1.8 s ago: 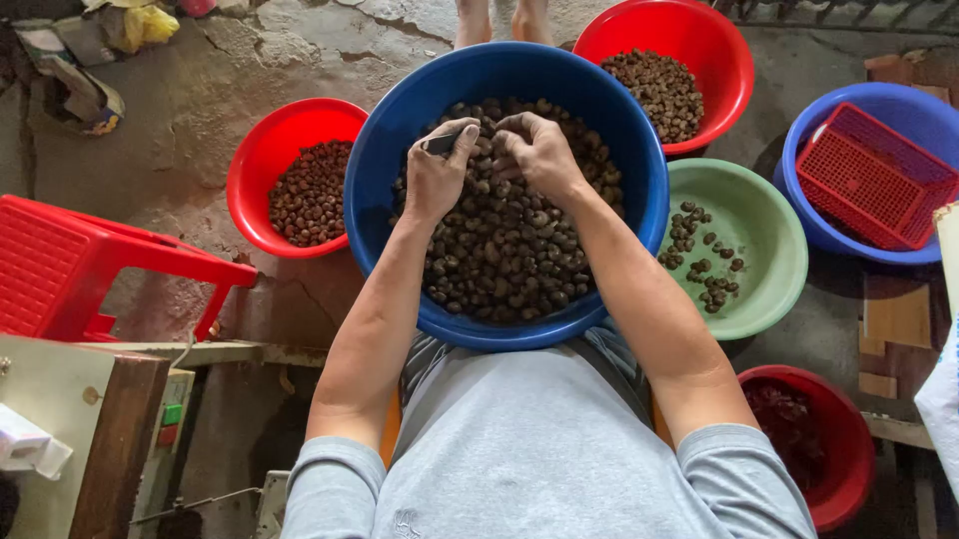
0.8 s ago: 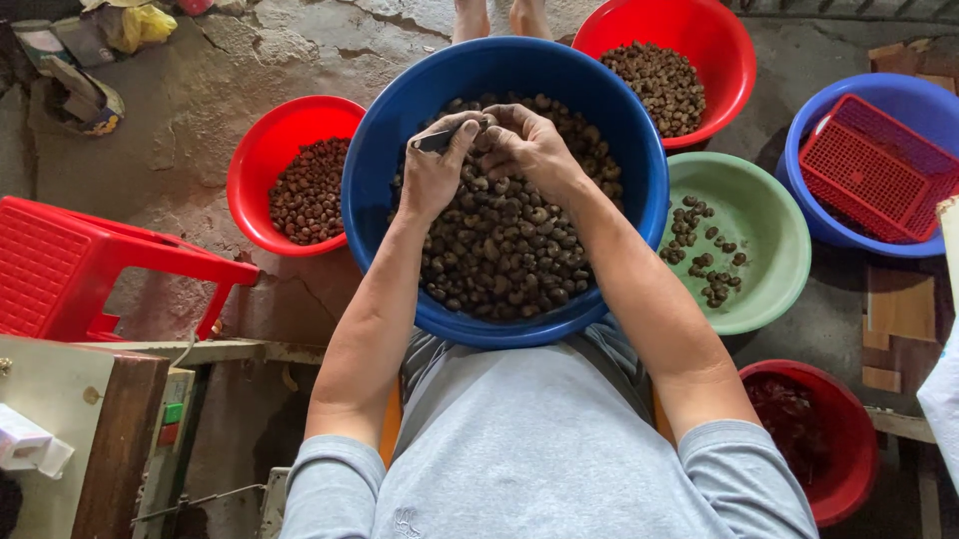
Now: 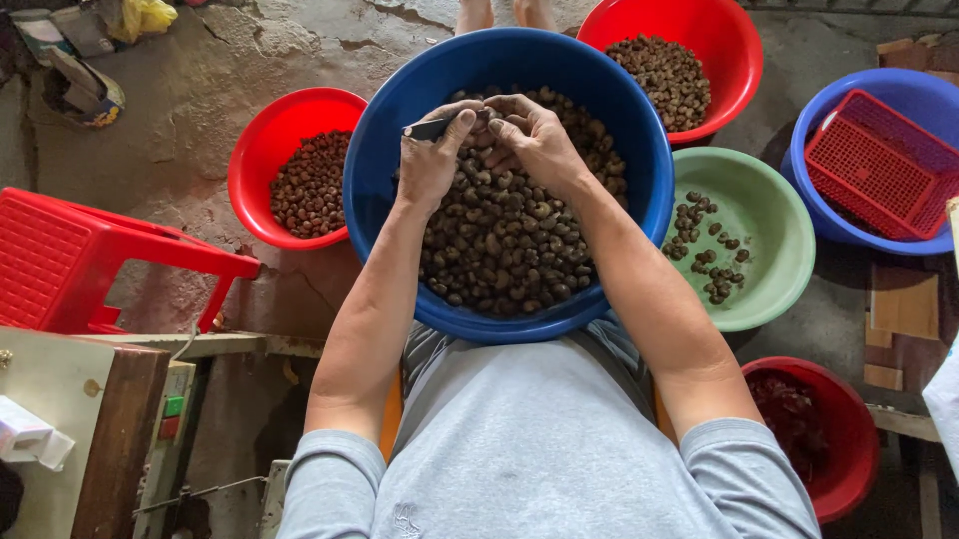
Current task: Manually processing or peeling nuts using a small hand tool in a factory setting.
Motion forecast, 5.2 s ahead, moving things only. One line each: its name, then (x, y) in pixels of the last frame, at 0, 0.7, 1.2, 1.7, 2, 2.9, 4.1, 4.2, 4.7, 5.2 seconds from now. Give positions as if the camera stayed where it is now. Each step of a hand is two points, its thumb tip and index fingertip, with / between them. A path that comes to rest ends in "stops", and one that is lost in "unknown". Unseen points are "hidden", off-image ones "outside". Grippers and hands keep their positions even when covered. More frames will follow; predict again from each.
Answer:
dark brown cashew nut: (485, 115) (486, 121) (490, 123) (491, 120) (491, 116) (494, 122) (489, 117) (487, 117) (485, 117) (514, 86)
right hand: (495, 121)/(484, 108) (490, 133)/(485, 108) (496, 142)/(489, 110) (497, 139)/(493, 107) (497, 134)/(490, 104) (484, 133)/(483, 110) (501, 111)/(483, 121) (500, 111)/(483, 123) (499, 112)/(479, 121) (529, 86)/(519, 79)

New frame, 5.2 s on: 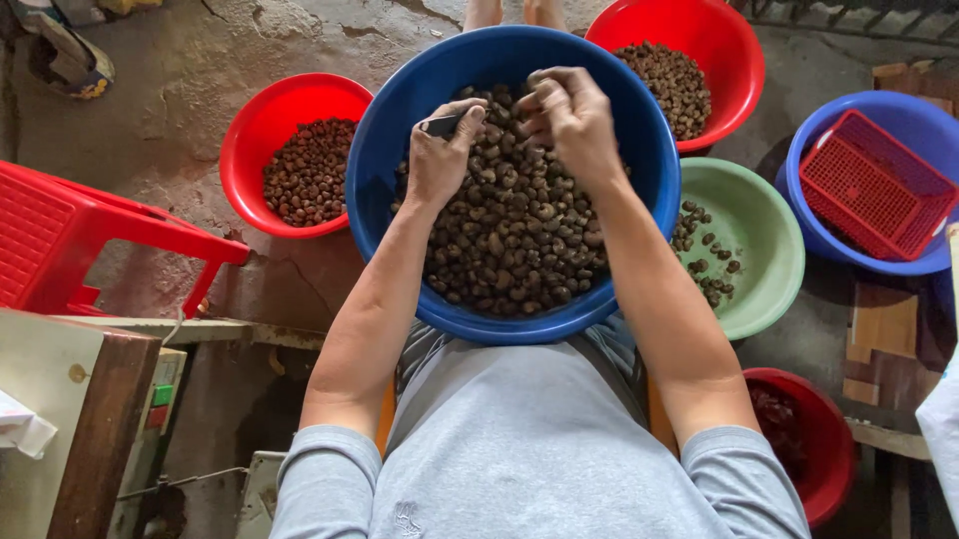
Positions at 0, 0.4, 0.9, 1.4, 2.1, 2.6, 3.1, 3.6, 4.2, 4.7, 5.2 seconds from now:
dark brown cashew nut: hidden hidden hidden hidden hidden hidden hidden (502, 139) (494, 120) (490, 114) (492, 111)
left hand: (479, 115)/(481, 105) (475, 114)/(477, 106) (473, 120)/(479, 118) (456, 110)/(461, 102) (474, 112)/(474, 107) (469, 114)/(475, 111) (473, 116)/(479, 113) (471, 113)/(477, 108) (482, 115)/(488, 105) stops
right hand: (547, 86)/(537, 78) (744, 123)/(728, 132) (719, 190)/(715, 197) (517, 123)/(517, 112) (514, 154)/(507, 142) (502, 146)/(501, 136) (503, 181)/(506, 160) (500, 158)/(496, 150) (491, 123)/(491, 94) stops

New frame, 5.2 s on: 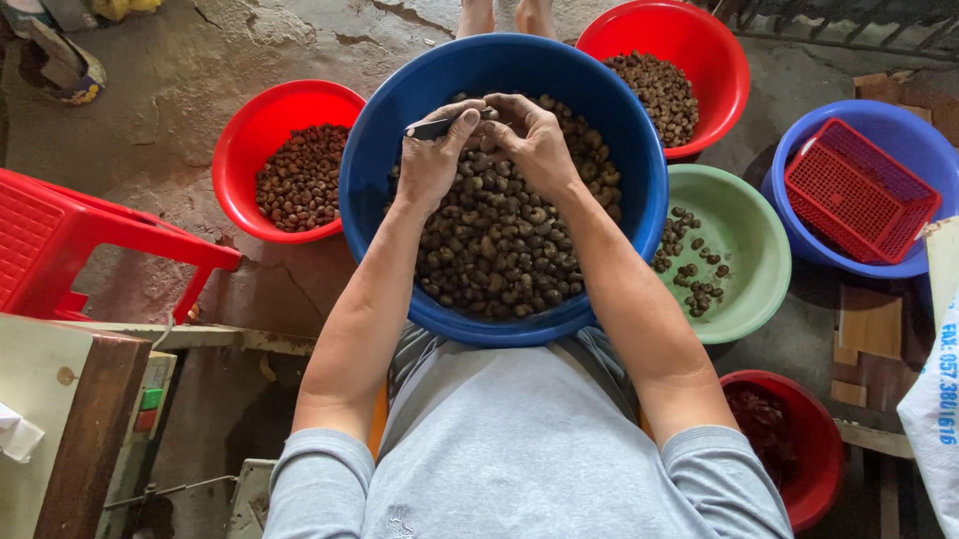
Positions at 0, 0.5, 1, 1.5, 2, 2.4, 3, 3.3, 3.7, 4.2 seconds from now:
small black-handled peeling knife: (441, 127) (439, 128) (434, 126) (436, 127) (434, 127) (431, 125) (428, 128) (422, 130) stops
left hand: (475, 118)/(481, 107) (476, 119)/(482, 109) (468, 112)/(476, 106) (472, 119)/(478, 110) (472, 120)/(478, 110) (472, 114)/(474, 109) (466, 114)/(471, 110) (460, 118)/(462, 113) stops
right hand: (482, 127)/(482, 103) (489, 126)/(485, 99) (485, 132)/(483, 103) (483, 132)/(480, 109) (483, 132)/(478, 112) (482, 125)/(481, 105) (472, 136)/(470, 104) (470, 132)/(464, 106) stops

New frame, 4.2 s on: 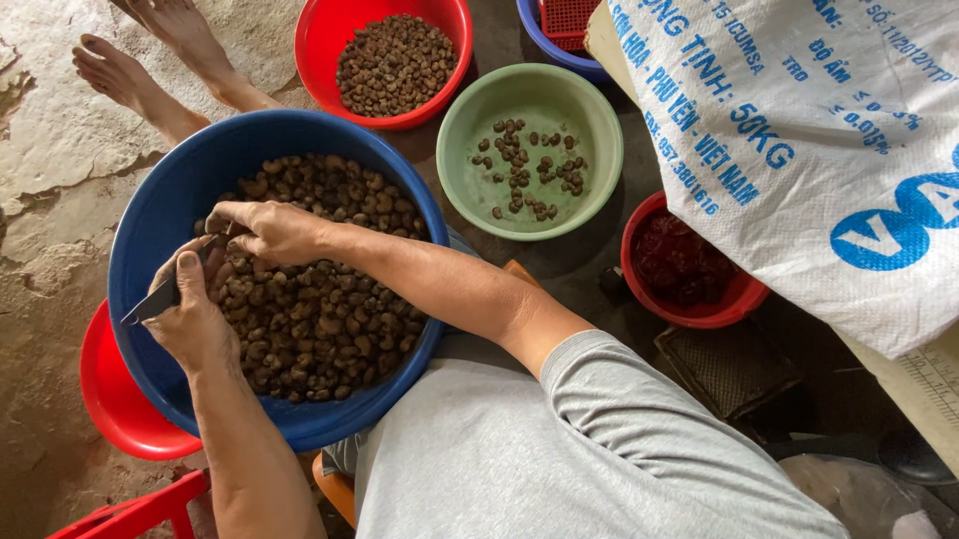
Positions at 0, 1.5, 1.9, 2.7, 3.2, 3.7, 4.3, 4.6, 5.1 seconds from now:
right hand: (241, 246)/(213, 232) (228, 246)/(216, 230) (226, 251)/(215, 233) (229, 254)/(222, 233) (227, 253)/(222, 234) (227, 250)/(213, 234) (223, 250)/(216, 231) (219, 249)/(221, 229) (226, 256)/(229, 228)

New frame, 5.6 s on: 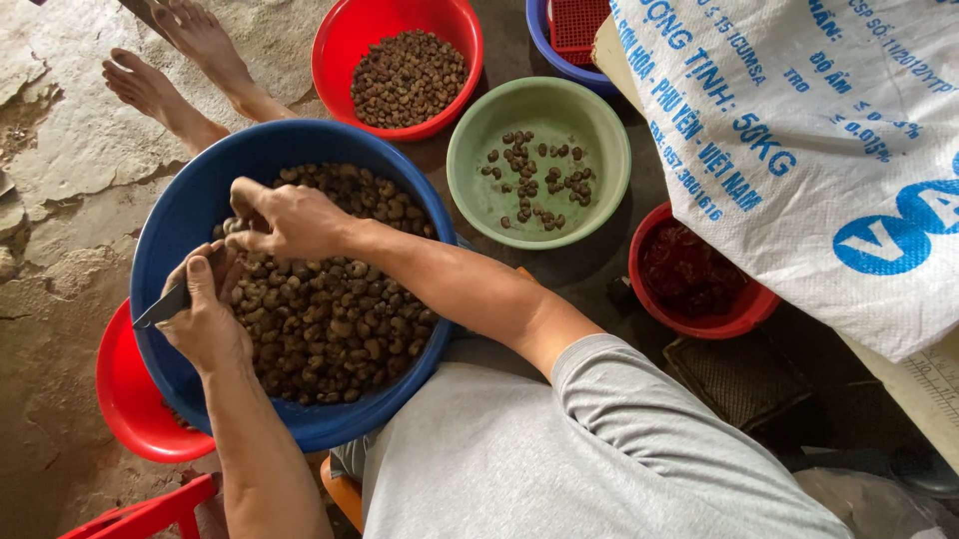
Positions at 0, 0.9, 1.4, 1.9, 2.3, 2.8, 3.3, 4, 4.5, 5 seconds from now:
small black-handled peeling knife: (174, 298) (193, 289) (181, 296) (189, 293) (194, 291) (195, 290) (197, 284) (198, 287) (192, 285) (196, 278)
left hand: (194, 259)/(201, 252) (220, 254)/(221, 248) (191, 257)/(195, 251) (198, 256)/(201, 250) (209, 256)/(211, 248) (207, 255)/(206, 245) (215, 246)/(218, 236) (221, 246)/(226, 238) (207, 246)/(214, 236) (214, 244)/(220, 232)
right hand: (238, 242)/(243, 211) (543, 151)/(548, 163) (270, 138)/(263, 117) (293, 279)/(298, 277) (285, 285)/(293, 283) (279, 278)/(268, 260) (246, 229)/(242, 220) (250, 243)/(242, 226) (250, 228)/(244, 217) (258, 232)/(247, 219)

